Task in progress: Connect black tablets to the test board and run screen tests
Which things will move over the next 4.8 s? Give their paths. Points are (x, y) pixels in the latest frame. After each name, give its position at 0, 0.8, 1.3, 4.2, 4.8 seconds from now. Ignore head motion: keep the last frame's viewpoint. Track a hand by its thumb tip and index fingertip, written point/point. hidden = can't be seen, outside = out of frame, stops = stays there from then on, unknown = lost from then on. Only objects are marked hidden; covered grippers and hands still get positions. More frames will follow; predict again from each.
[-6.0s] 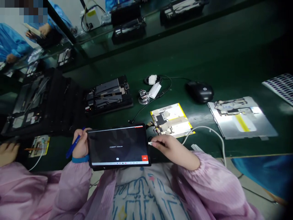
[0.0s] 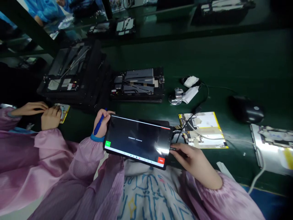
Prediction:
black tablet: (138, 141) (139, 139) (141, 139) (131, 137) (136, 138)
black cable: (190, 117) (196, 108) (197, 103) stops
right hand: (172, 150)/(170, 149) (187, 137)/(187, 134) (107, 173)/(102, 155) (182, 118)/(174, 118) (178, 128)/(174, 126)

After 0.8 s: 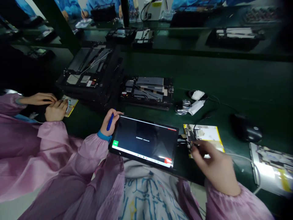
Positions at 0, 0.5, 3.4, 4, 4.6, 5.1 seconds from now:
black tablet: (144, 141) (146, 142) (138, 139) (143, 140) (143, 140) (140, 139)
right hand: (192, 145)/(192, 143) (110, 171)/(107, 153) (191, 126)/(181, 126) (185, 135)/(181, 133) (168, 155)/(179, 132) (192, 151)/(219, 130)

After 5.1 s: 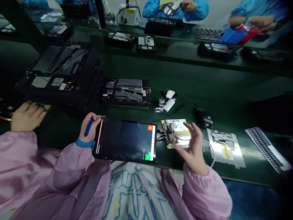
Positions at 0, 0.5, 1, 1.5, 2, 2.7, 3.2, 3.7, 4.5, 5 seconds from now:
blue pen: (89, 127) (88, 128) (87, 129) (87, 129) (86, 129) (87, 128) (87, 129) (87, 129) (88, 128) (84, 133)
right hand: (169, 145)/(186, 124) (167, 132)/(172, 119) (176, 138)/(170, 138) (171, 136)/(167, 138) (168, 135)/(168, 137) (171, 136)/(166, 136) (170, 135)/(167, 135) (169, 135)/(166, 134) (168, 135)/(163, 134) (169, 136)/(166, 135)

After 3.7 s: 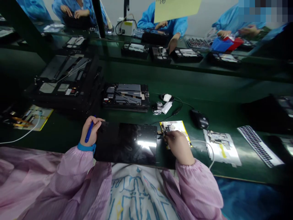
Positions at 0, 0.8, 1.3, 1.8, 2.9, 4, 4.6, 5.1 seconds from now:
black tablet: (126, 144) (126, 144) (127, 144) (136, 146) (131, 141) stops
blue pen: (89, 132) (90, 131) (86, 135) (65, 172) (117, 148) (136, 158) (127, 151) (125, 157)
left hand: (101, 122)/(95, 124) (102, 122)/(95, 124) (99, 124)/(91, 126) (85, 153)/(90, 150) (137, 144)/(138, 146) (149, 159)/(147, 161) (142, 149)/(137, 150) (144, 159)/(138, 159)
right hand: (168, 136)/(165, 136) (167, 136)/(162, 136) (168, 137)/(165, 137) (164, 147)/(159, 144) (144, 149)/(143, 154) (160, 110)/(157, 113) (151, 149)/(146, 150) (144, 158)/(141, 163)

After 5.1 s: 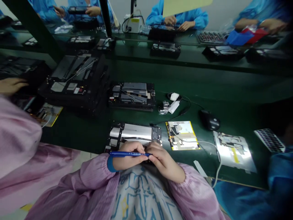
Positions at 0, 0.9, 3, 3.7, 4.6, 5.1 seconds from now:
black tablet: (135, 138) (155, 83) (119, 67) stops
black tablet: (132, 95) (132, 95) (135, 151) (130, 146) (135, 134) (138, 140)
blue pen: (130, 154) (88, 129) (100, 150) (94, 136) hidden hidden
left hand: (148, 158)/(142, 157) (96, 127)/(97, 129) (107, 143)/(107, 140) (108, 133)/(101, 132) unknown
right hand: (149, 156)/(145, 161) (180, 85)/(188, 76) (143, 153)/(143, 142) (154, 144)/(150, 149) (179, 136)/(153, 134) unknown

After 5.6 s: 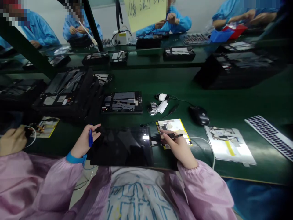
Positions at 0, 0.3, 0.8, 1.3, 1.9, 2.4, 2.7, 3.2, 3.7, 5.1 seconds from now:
blue pen: hidden (121, 134) (157, 129) (159, 134) (159, 136) (159, 135) (160, 136) (160, 134) (168, 141) (162, 140)
right hand: (162, 133)/(159, 131) (164, 130)/(162, 129) (170, 132)/(166, 133) (164, 141)/(163, 134) (163, 141)/(163, 132) (162, 141)/(163, 132) (162, 142)/(161, 132) (162, 141)/(160, 132) (178, 139)/(176, 137) (169, 141)/(163, 134)

